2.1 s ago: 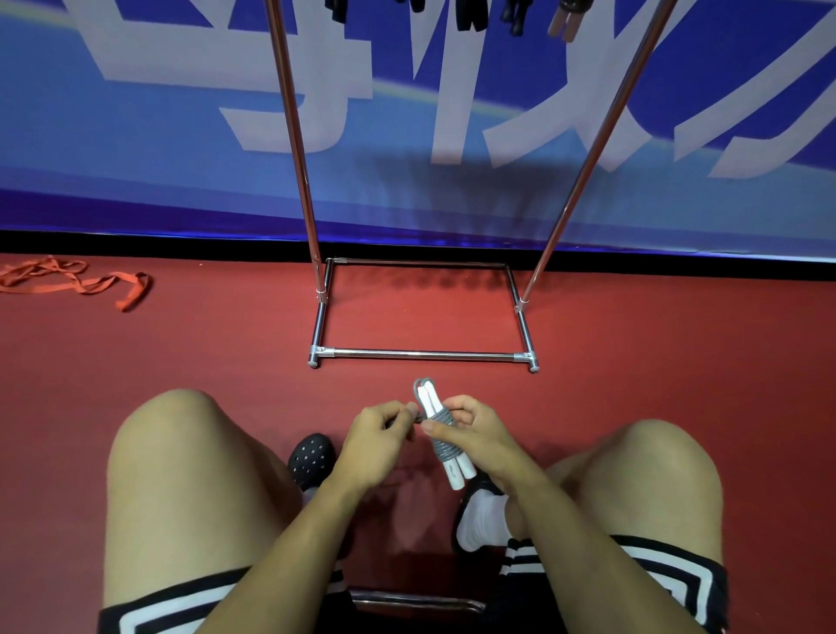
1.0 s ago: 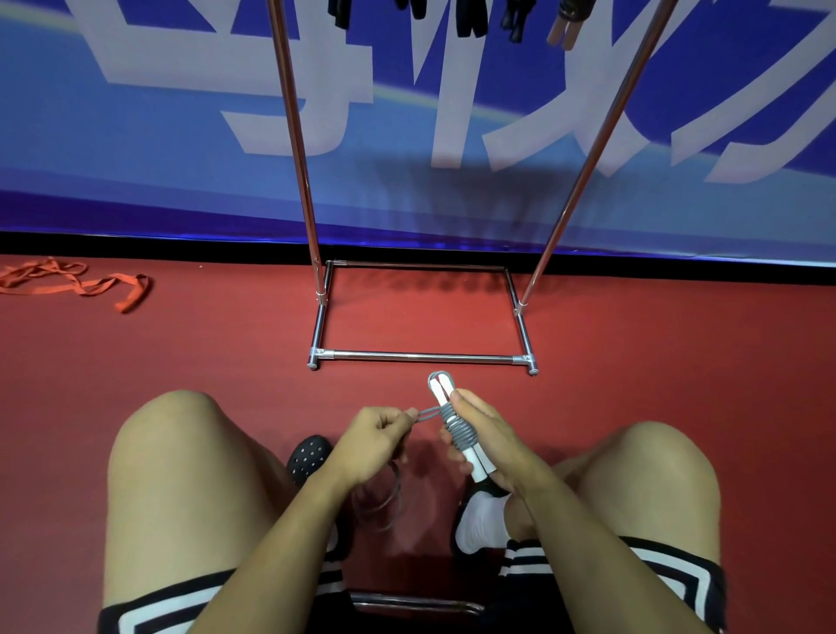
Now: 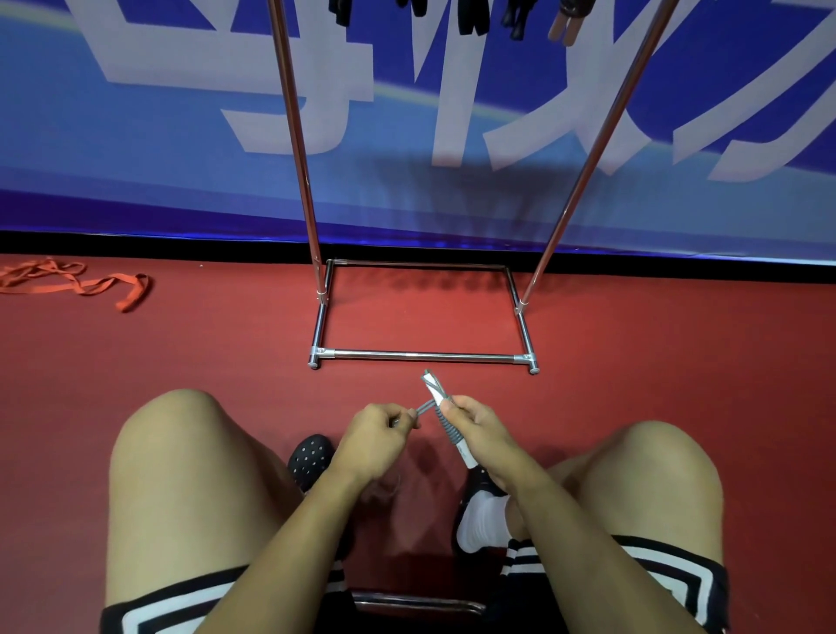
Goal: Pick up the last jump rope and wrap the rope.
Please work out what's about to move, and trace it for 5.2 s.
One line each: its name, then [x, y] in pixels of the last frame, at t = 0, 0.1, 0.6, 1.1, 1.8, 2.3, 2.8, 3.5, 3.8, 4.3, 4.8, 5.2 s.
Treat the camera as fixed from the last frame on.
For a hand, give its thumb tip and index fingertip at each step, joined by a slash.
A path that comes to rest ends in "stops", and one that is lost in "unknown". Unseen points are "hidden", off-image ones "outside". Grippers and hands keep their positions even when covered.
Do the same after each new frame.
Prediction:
gray jump rope with white handles: [449, 421] [445, 422] [456, 439] [461, 432] [499, 413] [491, 415] [474, 421] [472, 430] [474, 430] [460, 428] [457, 433] [453, 437]
left hand: [411, 410]/[417, 431] [415, 413]/[420, 434] [418, 399]/[416, 444] [417, 400]/[416, 456] [433, 420]/[418, 467] [414, 397]/[414, 424] [420, 406]/[413, 425] [423, 401]/[421, 421] [425, 404]/[424, 424] [419, 406]/[412, 427] [422, 413]/[411, 442] [423, 412]/[411, 436]
right hand: [441, 401]/[432, 405] [433, 408]/[432, 403] [428, 425]/[435, 415] [432, 420]/[430, 422] [477, 393]/[469, 389] [481, 380]/[465, 393] [461, 399]/[455, 402] [449, 401]/[449, 395] [459, 397]/[452, 410] [456, 400]/[440, 408] [446, 408]/[437, 410] [435, 417]/[437, 406]

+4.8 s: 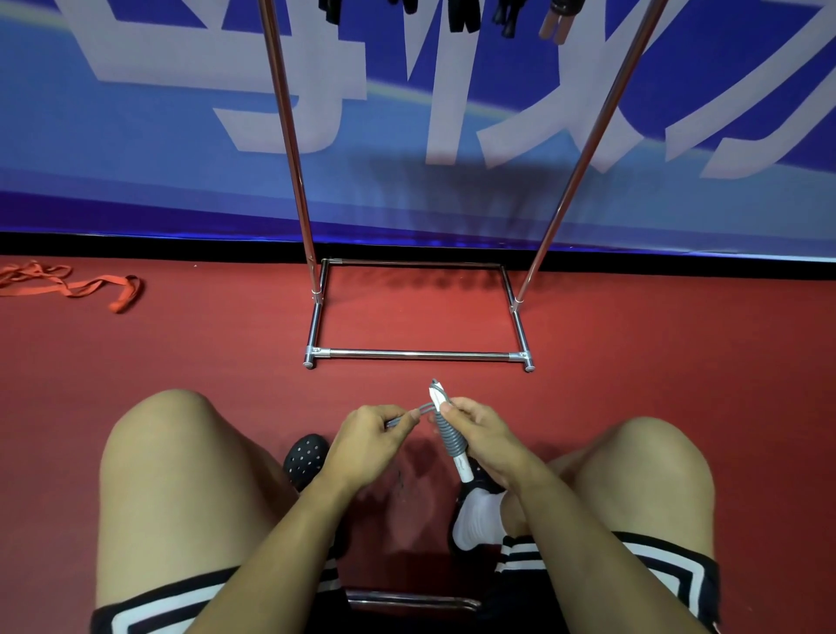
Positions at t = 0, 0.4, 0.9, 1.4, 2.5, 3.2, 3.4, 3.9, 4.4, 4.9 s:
gray jump rope with white handles: [451, 430] [447, 434] [453, 446] [448, 440] [436, 439] [437, 430] [441, 424] [447, 421] [449, 419] [439, 429]
left hand: [416, 411]/[405, 440] [417, 410]/[405, 434] [425, 416]/[420, 438] [411, 418]/[412, 430] [412, 404]/[419, 418] [415, 395]/[419, 430] [411, 408]/[413, 423] [418, 423]/[423, 433] [401, 402]/[408, 421] [407, 402]/[415, 426]
right hand: [440, 406]/[431, 408] [429, 415]/[431, 404] [422, 421]/[423, 418] [440, 402]/[416, 416] [415, 430]/[413, 416] [419, 422]/[410, 397] [424, 420]/[413, 400] [428, 415]/[419, 400] [430, 413]/[424, 389] [432, 408]/[416, 411]

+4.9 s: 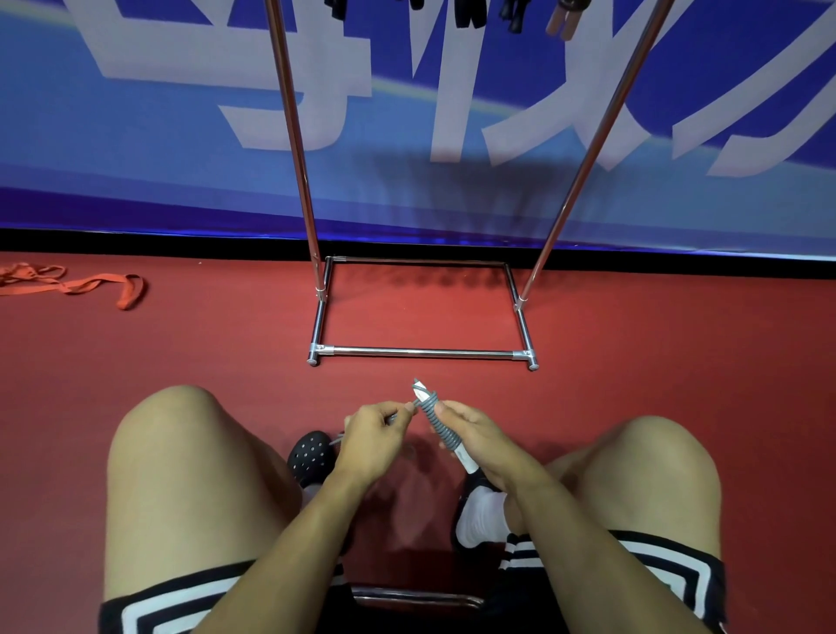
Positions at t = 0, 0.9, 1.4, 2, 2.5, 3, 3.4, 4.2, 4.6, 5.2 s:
gray jump rope with white handles: [444, 426] [450, 436] [444, 439] [443, 446] [451, 451] [454, 440] [455, 439] [439, 443] [444, 442] [451, 441]
left hand: [412, 399]/[419, 423] [428, 409]/[430, 440] [421, 414]/[423, 433] [423, 415]/[422, 438] [431, 415]/[435, 431] [415, 421]/[434, 437] [416, 424]/[423, 424] [425, 405]/[430, 423] [422, 403]/[436, 422] [428, 409]/[424, 437]
right hand: [436, 405]/[421, 408] [422, 431]/[415, 411] [434, 406]/[416, 399] [412, 439]/[425, 426] [421, 435]/[410, 411] [427, 424]/[420, 406] [427, 422]/[421, 407] [429, 414]/[411, 412] [425, 418]/[416, 403] [427, 432]/[421, 399]

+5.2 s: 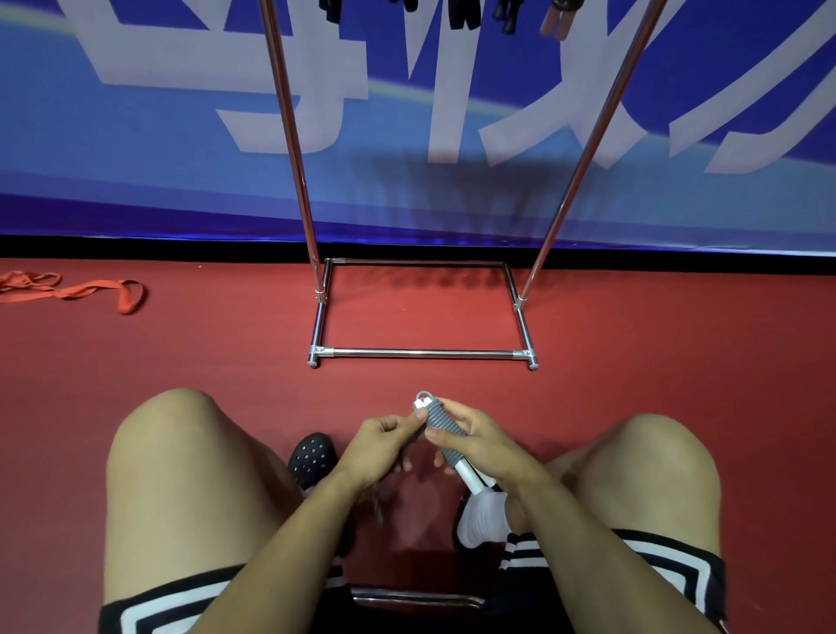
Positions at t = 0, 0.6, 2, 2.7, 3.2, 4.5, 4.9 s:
left hand: [426, 409]/[423, 438] [422, 414]/[421, 451] [429, 415]/[436, 444] [429, 404]/[425, 452] [424, 427]/[419, 455] [429, 412]/[422, 463] [432, 405]/[435, 447]
right hand: [425, 432]/[419, 399] [420, 443]/[428, 422] [423, 430]/[413, 426] [421, 435]/[418, 417] [434, 406]/[423, 420] [419, 445]/[428, 425] [434, 404]/[419, 431]

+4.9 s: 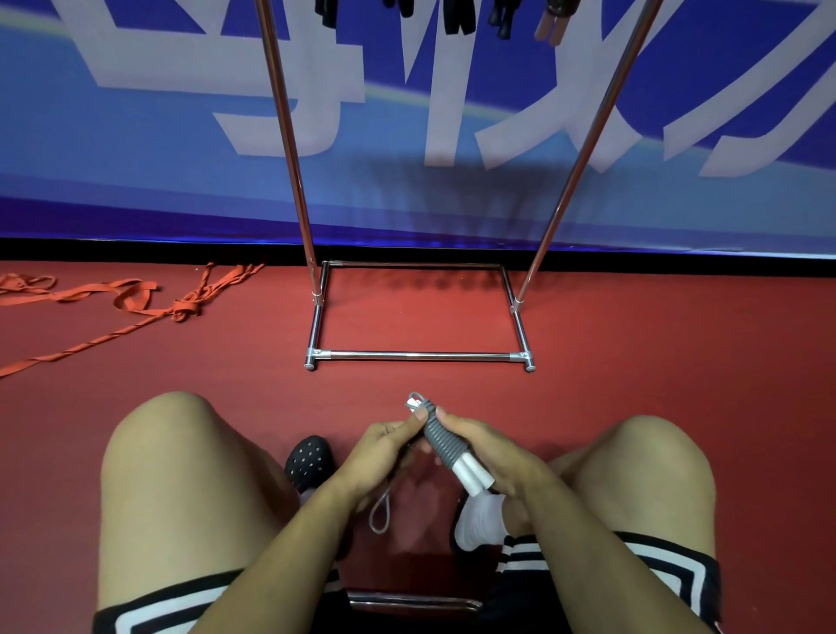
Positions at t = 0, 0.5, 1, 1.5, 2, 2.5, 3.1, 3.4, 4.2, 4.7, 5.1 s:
left hand: [428, 407]/[431, 450] [423, 411]/[422, 453] [420, 408]/[420, 455] [418, 407]/[415, 461] [414, 403]/[426, 449] [425, 414]/[397, 459] [434, 434]/[420, 459] [427, 429]/[423, 432] [415, 403]/[412, 392] [410, 408]/[412, 398] [413, 414]/[419, 403]
right hand: [430, 407]/[415, 433] [426, 422]/[414, 430] [429, 418]/[414, 426] [439, 404]/[418, 408] [426, 424]/[424, 404] [424, 414]/[413, 419] [425, 420]/[418, 421] [424, 412]/[415, 418] [435, 397]/[416, 405] stops

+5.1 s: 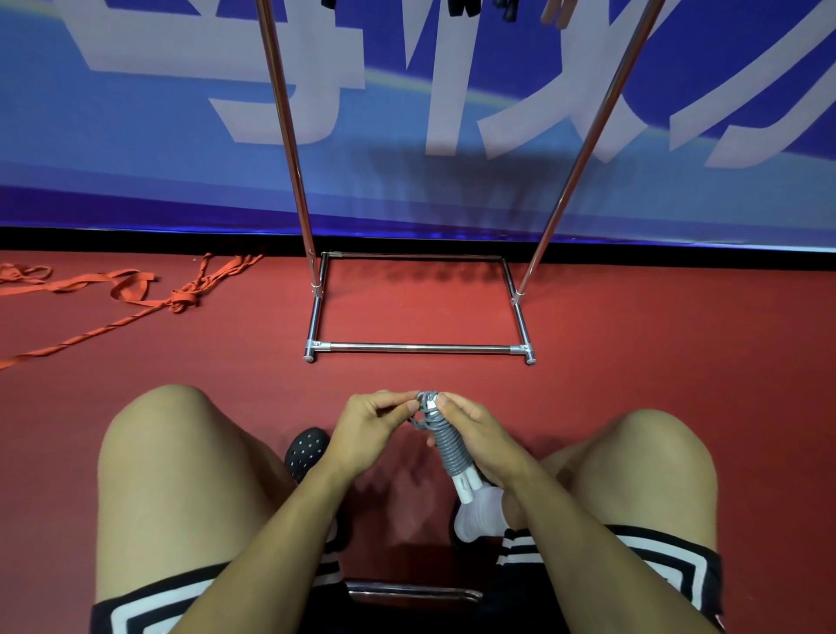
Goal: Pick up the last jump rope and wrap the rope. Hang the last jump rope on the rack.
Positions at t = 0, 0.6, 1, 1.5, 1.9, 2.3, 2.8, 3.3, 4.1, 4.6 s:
gray jump rope with white handles: [449, 447] [446, 451] [443, 448] [442, 448] [443, 452] [444, 455] [445, 452] [444, 448] [499, 313] [639, 51]
left hand: [414, 408]/[420, 396] [420, 405]/[427, 416] [409, 398]/[417, 419] [410, 401]/[422, 411] [412, 409]/[423, 410] [410, 411]/[412, 398] [415, 407]/[420, 402] [402, 388]/[400, 403] [497, 205]/[484, 231] outside
right hand: [436, 396]/[418, 401] [429, 404]/[415, 409] [426, 400]/[425, 392] [427, 402]/[425, 395] [428, 406]/[425, 400] [427, 408]/[425, 401] [427, 407]/[426, 400] [427, 405]/[426, 397] [501, 241]/[499, 239] outside

